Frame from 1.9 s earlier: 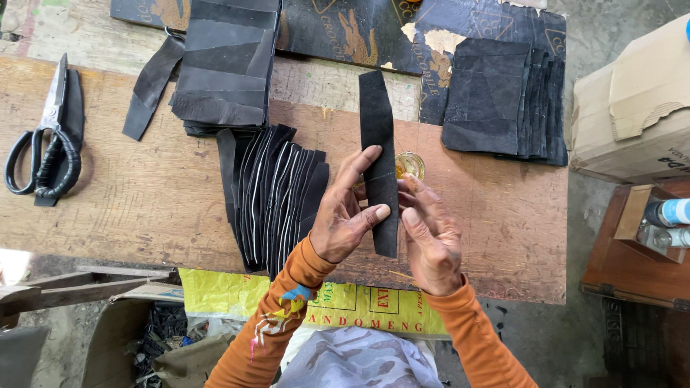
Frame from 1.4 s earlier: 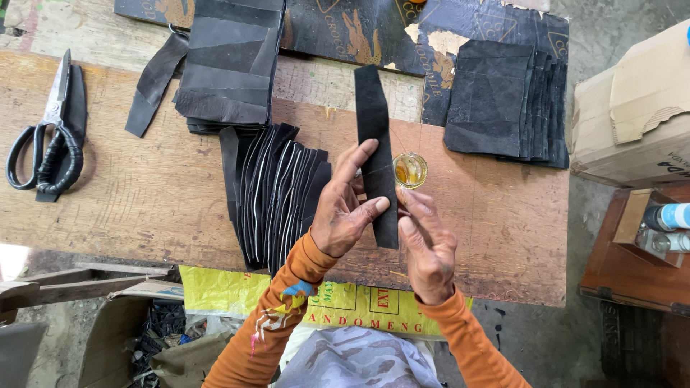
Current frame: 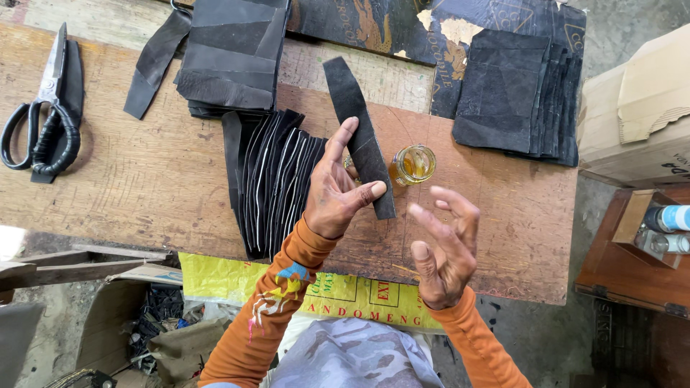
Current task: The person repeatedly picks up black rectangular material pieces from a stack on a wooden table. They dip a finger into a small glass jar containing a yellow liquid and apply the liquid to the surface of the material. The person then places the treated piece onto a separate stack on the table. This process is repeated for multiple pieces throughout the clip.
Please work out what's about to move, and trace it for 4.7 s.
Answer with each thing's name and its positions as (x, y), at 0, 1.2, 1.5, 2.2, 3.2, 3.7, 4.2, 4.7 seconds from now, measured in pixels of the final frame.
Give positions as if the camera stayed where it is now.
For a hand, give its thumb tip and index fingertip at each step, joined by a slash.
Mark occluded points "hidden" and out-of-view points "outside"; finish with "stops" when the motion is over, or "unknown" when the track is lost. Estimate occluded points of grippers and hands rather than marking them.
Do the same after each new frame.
narrow black leather strip: (360, 138) (397, 178) (396, 173) (418, 203) (537, 93) (527, 94) stops
left hand: (384, 186)/(355, 119) (398, 235)/(395, 157) (396, 231)/(393, 153) (388, 241)/(427, 182) (526, 111)/(544, 67) (511, 105)/(532, 69) outside (325, 176)/(322, 153)
right hand: (412, 246)/(409, 211) (428, 226)/(418, 183) (423, 230)/(414, 183) (513, 174)/(523, 137) (548, 145)/(587, 117) (535, 151)/(581, 121) (515, 157)/(570, 113) (411, 172)/(456, 102)

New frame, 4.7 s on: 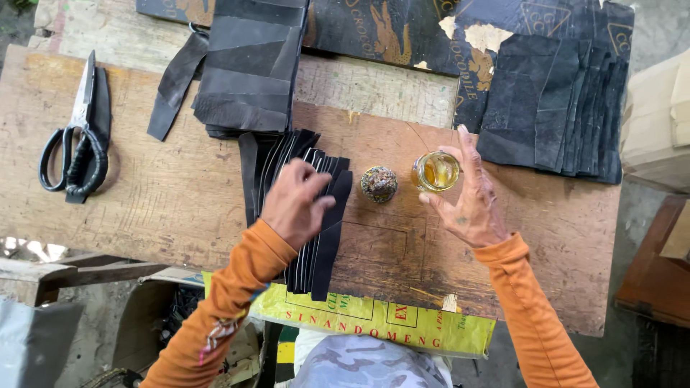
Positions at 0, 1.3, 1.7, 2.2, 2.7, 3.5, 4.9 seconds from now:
wide black patchwork leather panel: (251, 61) (236, 12) (346, 170) (360, 187) (391, 220) (399, 274) (388, 260)
left hand: (331, 202)/(327, 179) (189, 30)/(186, 31) (310, 100)/(303, 82) (330, 173)/(336, 150) (389, 223)/(366, 181) (385, 265)/(393, 233) (374, 253)/(383, 224)
right hand: (419, 197)/(464, 127) (451, 195)/(437, 183) (455, 186)/(433, 181) (442, 191)/(436, 181) (436, 195)/(434, 185) (461, 220)/(468, 183) (456, 243)/(454, 198)

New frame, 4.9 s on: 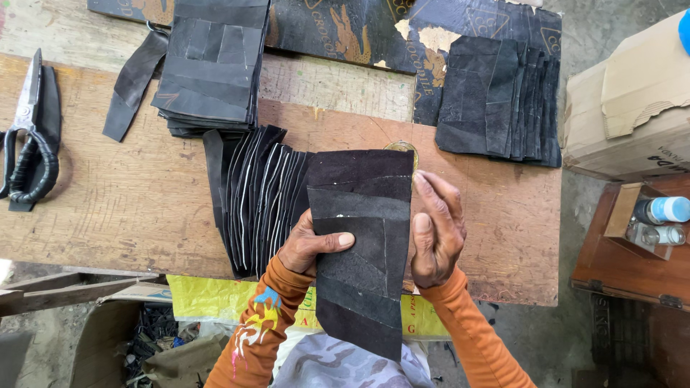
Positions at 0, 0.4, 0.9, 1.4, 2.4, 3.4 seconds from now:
wide black patchwork leather panel: (361, 250) (356, 240) (345, 219) (354, 206) (344, 182) (334, 173)
left hand: (347, 239)/(355, 211) (343, 231)/(348, 203) (323, 219)/(331, 192) (344, 230)/(344, 199) (337, 211)/(337, 188) (325, 201)/(322, 169)
right hand: (422, 217)/(419, 177) (410, 228)/(407, 192) (404, 185)/(404, 177) (415, 200)/(420, 167) (412, 235)/(401, 202) (437, 199)/(422, 195)

